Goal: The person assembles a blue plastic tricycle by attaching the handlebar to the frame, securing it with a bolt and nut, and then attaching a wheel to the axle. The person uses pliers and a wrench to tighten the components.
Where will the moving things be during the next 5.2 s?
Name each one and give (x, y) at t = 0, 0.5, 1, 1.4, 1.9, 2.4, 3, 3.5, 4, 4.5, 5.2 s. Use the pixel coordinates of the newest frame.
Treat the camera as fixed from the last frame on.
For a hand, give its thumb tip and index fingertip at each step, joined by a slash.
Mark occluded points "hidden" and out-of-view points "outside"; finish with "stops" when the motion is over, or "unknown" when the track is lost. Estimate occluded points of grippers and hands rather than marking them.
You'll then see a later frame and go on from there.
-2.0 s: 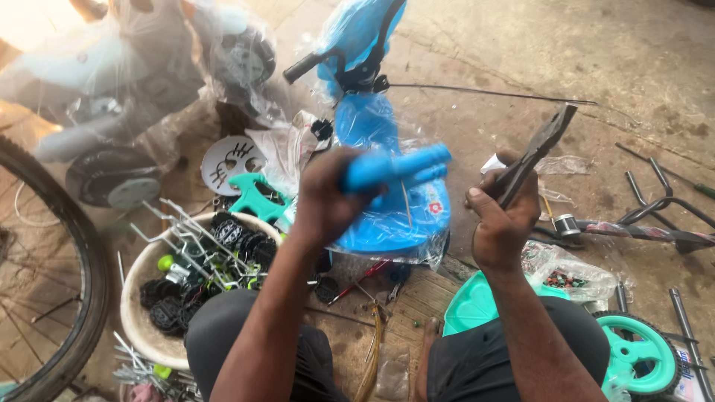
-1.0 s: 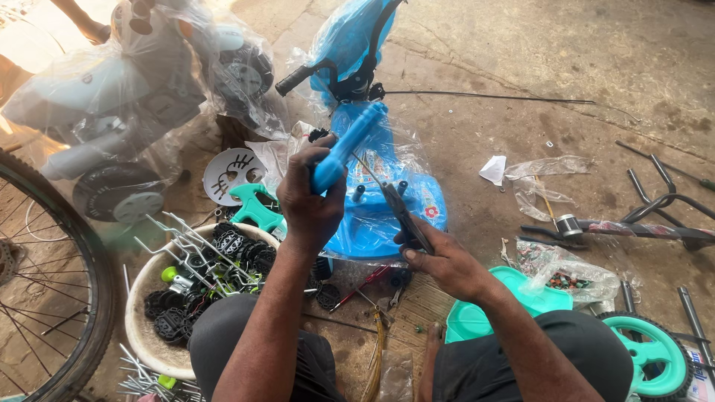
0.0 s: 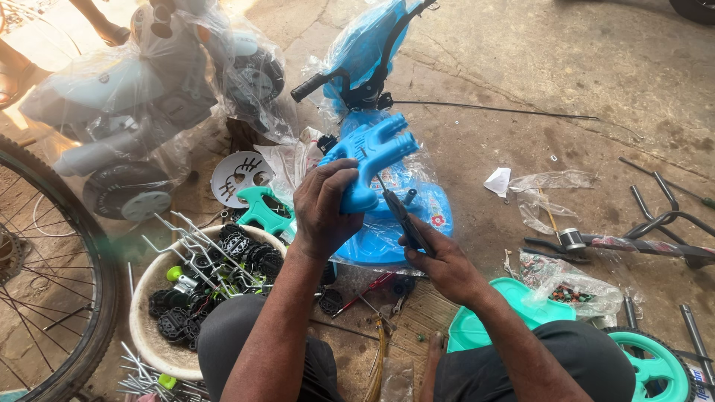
blue plastic backrest: (366, 159) (363, 161) (360, 168) (361, 171) (357, 183) (365, 180) (355, 175) (408, 206) (373, 189) (425, 163) (409, 161)
dark metal pliers: (408, 224) (404, 221) (410, 214) (394, 226) (382, 247) (397, 237) hidden hidden hidden hidden hidden
long thin metal pin: (380, 182) (377, 181) (369, 188) (364, 193) (357, 200) (367, 191) (374, 199) hidden hidden hidden hidden
left hand: (371, 186)/(354, 173) (366, 184)/(351, 171) (357, 182)/(345, 170) (361, 186)/(346, 176) (359, 189)/(342, 183) (362, 192)/(349, 179) (355, 184)/(343, 171) (406, 226)/(402, 213) (367, 182)/(353, 148) (432, 164)/(440, 119) (385, 161)/(385, 130)
right hand: (407, 256)/(407, 213) (405, 249)/(404, 212) (430, 233)/(420, 212) (416, 253)/(407, 221) (389, 288)/(383, 249) (408, 282)/(395, 224) (380, 302)/(388, 288) (420, 226)/(412, 224) (457, 212)/(449, 200) (417, 188)/(416, 183) (416, 195)/(417, 185)

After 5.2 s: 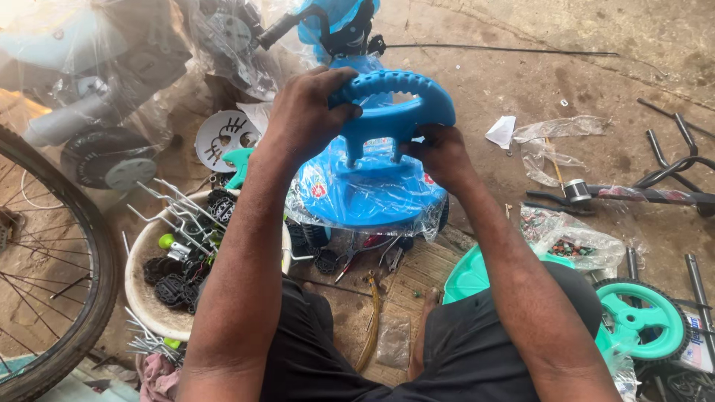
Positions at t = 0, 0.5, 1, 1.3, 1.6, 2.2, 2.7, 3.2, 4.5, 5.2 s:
blue plastic backrest: (385, 109) (391, 122) (409, 132) (398, 116) (379, 115) (364, 125) (368, 126) (372, 136) (365, 138) (357, 159)
long thin metal pin: hidden hidden hidden hidden hidden (408, 143) (394, 156) hidden hidden hidden
left hand: (358, 111)/(356, 74) (366, 131)/(366, 97) (380, 128)/(382, 83) (405, 147)/(412, 123) (388, 127)/(387, 127) (374, 145)/(376, 138) (381, 148)/(376, 136) (381, 146)/(378, 142) (391, 155)/(383, 143) (385, 169)/(379, 160)
right hand: (402, 149)/(403, 137) (406, 148)/(407, 138) (409, 148)/(408, 141) (408, 147)/(409, 140) (408, 155)/(404, 140) (408, 165)/(404, 160) (389, 166)/(380, 168) (394, 162)/(383, 162) (429, 182)/(423, 176) (430, 202)/(434, 199)

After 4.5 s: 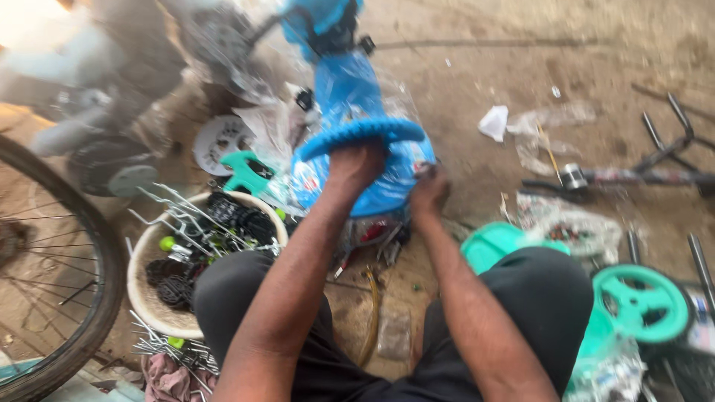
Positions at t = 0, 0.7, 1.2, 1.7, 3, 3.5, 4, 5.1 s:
blue plastic backrest: (360, 134) (353, 155) (309, 165) (326, 176) (336, 165) (338, 162) (346, 157) (281, 189)
blue plastic-wrapped tricycle: (354, 114) (345, 125) (355, 141) (397, 132) (424, 149) (420, 158) (425, 174) (363, 146)
left hand: (386, 148)/(378, 137) (380, 163)/(375, 155) (338, 163)/(326, 159) (351, 182)/(333, 170) (361, 176)/(339, 165) (363, 173)/(343, 162) (382, 156)/(360, 136) (303, 186)/(293, 181)
right hand: (429, 173)/(423, 167) (434, 193)/(438, 190) (460, 132)/(464, 103) (466, 139)/(468, 113) (461, 139)/(464, 142) unknown

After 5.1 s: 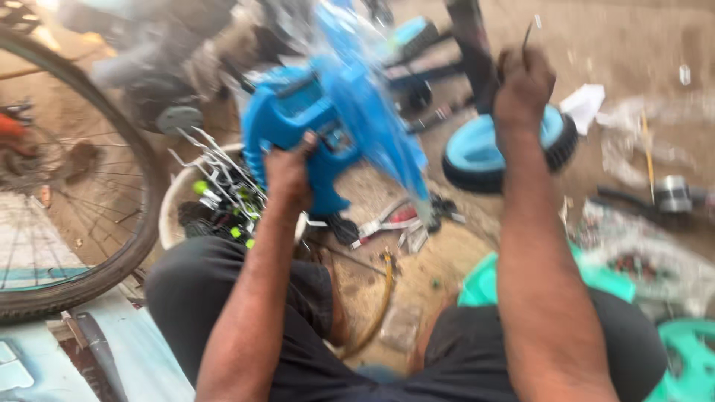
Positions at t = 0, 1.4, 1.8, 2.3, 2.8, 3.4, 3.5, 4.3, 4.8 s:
blue plastic backrest: (290, 136) (263, 142) (263, 143) (274, 133) (278, 129) (284, 126) (287, 124) (280, 121) (278, 121)
blue plastic-wrapped tricycle: (369, 95) (354, 73) (355, 70) (354, 69) (355, 71) (359, 69) (361, 66) (353, 67) (353, 66)
long thin metal pin: (526, 39) (496, 16) (496, 14) (493, 15) (493, 22) hidden hidden hidden hidden
left hand: (314, 135)/(306, 127) (290, 132)/(283, 124) (292, 137)/(278, 126) (307, 129)/(282, 114) (312, 125)/(293, 111) (323, 124)/(304, 107) (324, 123)/(304, 107) (319, 120)/(300, 104) (317, 119)/(298, 102)
right hand: (519, 52)/(507, 63) (493, 32)/(490, 15) (491, 33)/(485, 19) (488, 31)/(480, 19) (487, 36)/(482, 25) (447, 82)/(480, 44) (446, 82)/(479, 43) (481, 32)/(473, 23) (484, 26)/(473, 20)

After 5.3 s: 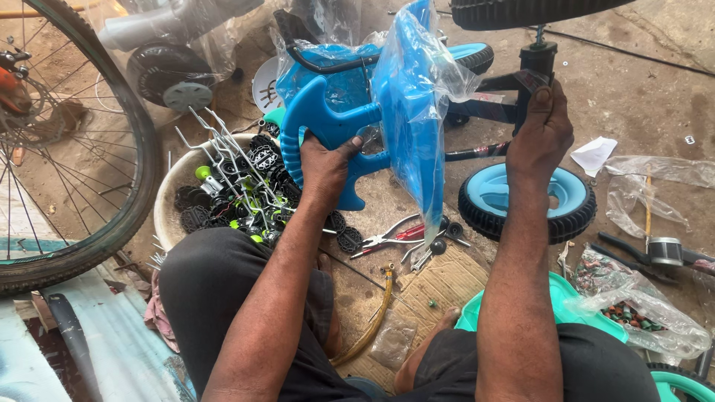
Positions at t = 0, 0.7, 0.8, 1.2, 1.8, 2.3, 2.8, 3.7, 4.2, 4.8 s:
blue plastic backrest: (320, 134) (292, 134) (291, 133) (283, 158) (322, 136) (321, 129) (324, 129) (317, 129) (332, 131) (327, 130)
blue plastic-wrapped tricycle: (408, 98) (412, 100) (410, 97) (410, 104) (408, 100) (410, 98) (411, 98) (418, 124) (414, 138) (418, 135)
left hand: (362, 141)/(339, 124) (332, 131)/(316, 113) (329, 136)/(315, 123) (307, 151)/(301, 149) (352, 138)/(335, 122) (357, 134)/(336, 111) (361, 134)/(337, 112) (361, 134)/(344, 112) (358, 133)/(344, 118) (363, 140)/(349, 122)
right hand: (546, 88)/(539, 78) (550, 89)/(539, 76) (546, 89)/(540, 74) (545, 87)/(537, 75) (540, 89)/(530, 76) (544, 85)/(533, 72) (544, 89)/(530, 71) (556, 104)/(534, 112) (562, 124)/(561, 126) (579, 123)/(568, 127)

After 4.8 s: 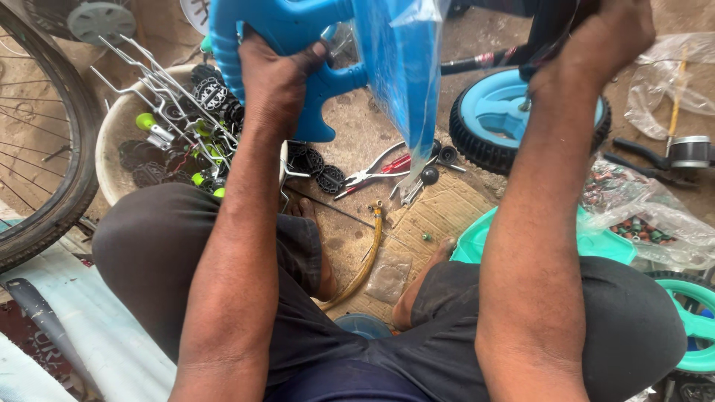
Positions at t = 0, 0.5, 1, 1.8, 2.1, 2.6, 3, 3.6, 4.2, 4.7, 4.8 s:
blue plastic backrest: (274, 39) (326, 37) (338, 38) (336, 41) (336, 43) (336, 46) (339, 55) (368, 74) (396, 40) (393, 45) (392, 47)
blue plastic-wrapped tricycle: (400, 28) (461, 12) (450, 12) outside outside outside outside outside outside outside outside
long thin metal pin: hidden (362, 57) (379, 61) (376, 66) (383, 83) (387, 83) (389, 91) (418, 110) (424, 93) (421, 98) (421, 101)
left hand: (325, 47)/(301, 22) (371, 55)/(351, 34) (377, 60)/(356, 42) (364, 67)/(354, 50) (375, 60)/(361, 44) (371, 63)/(362, 44) (374, 70)/(354, 49) (345, 111)/(331, 42) (391, 76)/(373, 58) (394, 85)/(374, 66) (389, 88)/(368, 72)
right hand: outside (390, 77)/(382, 67) (388, 74)/(383, 66) (384, 49)/(371, 58) (450, 14)/outside (456, 13)/outside (486, 72)/(501, 47) (461, 58)/(477, 14) (458, 61)/(472, 21) stops

